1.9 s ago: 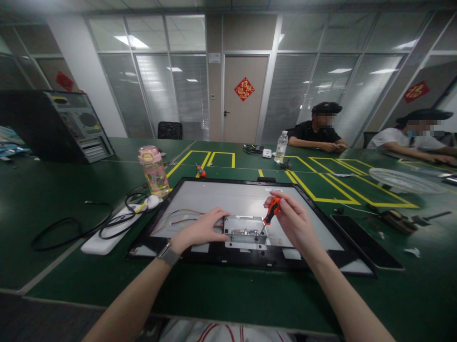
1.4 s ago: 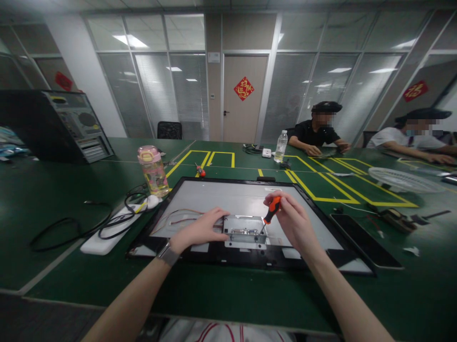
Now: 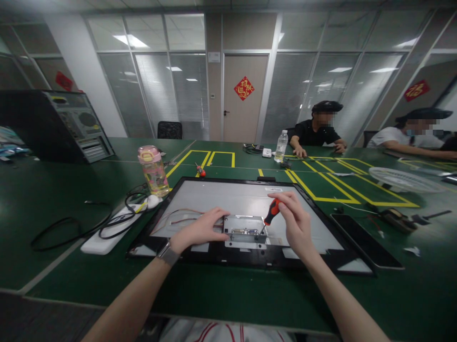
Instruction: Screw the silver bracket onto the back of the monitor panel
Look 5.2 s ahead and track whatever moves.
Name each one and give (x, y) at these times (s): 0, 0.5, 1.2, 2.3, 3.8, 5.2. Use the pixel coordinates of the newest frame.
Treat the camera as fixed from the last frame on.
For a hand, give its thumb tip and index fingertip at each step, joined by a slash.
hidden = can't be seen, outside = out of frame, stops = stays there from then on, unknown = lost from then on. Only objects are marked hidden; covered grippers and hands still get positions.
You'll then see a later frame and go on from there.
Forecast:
orange and black screwdriver: (271, 216) (269, 214) (269, 214) (255, 217) (255, 217) (276, 203)
right hand: (280, 204)/(268, 196) (279, 203)/(269, 195) (270, 205)/(268, 193) (263, 207)/(265, 200) (263, 208)/(266, 201) (286, 193)/(287, 191)

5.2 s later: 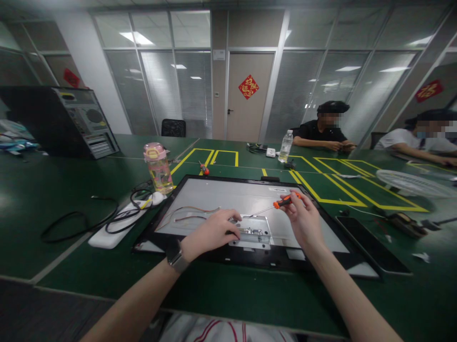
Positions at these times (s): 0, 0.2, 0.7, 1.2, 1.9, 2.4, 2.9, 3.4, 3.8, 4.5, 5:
orange and black screwdriver: (281, 203) (280, 204) (278, 204) (278, 205) (276, 205) (276, 204) (276, 205) (272, 207) (268, 201) (255, 212) (254, 212)
left hand: (237, 238)/(238, 241) (236, 236)/(234, 240) (237, 237)/(241, 240) (239, 235)/(240, 239) (235, 230)/(237, 230) (236, 234)/(239, 241) (236, 236)/(234, 242) (234, 236)/(230, 243) (233, 236)/(232, 242) (228, 238)/(238, 215) (229, 237)/(239, 215)
right hand: (292, 194)/(292, 192) (290, 194)/(290, 193) (289, 194)/(288, 194) (289, 194)/(288, 195) (287, 195)/(286, 198) (286, 196)/(286, 199) (284, 197)/(284, 199) (281, 198)/(283, 200) (276, 193)/(279, 189) (260, 205)/(266, 190) (257, 206)/(263, 191)

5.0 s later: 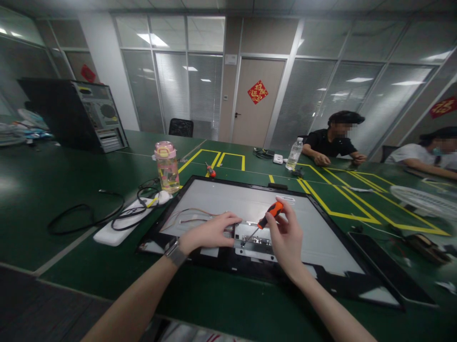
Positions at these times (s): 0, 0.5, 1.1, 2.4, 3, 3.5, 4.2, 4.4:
orange and black screwdriver: (265, 220) (256, 222) (260, 222) (266, 225) stops
left hand: (236, 245)/(247, 222) (236, 244)/(247, 222) (238, 223)/(244, 221) (237, 241)/(241, 221) stops
right hand: (268, 215)/(275, 199) (261, 221)/(260, 201) (269, 218)/(264, 199) (282, 218)/(276, 204) (275, 220)/(274, 203) stops

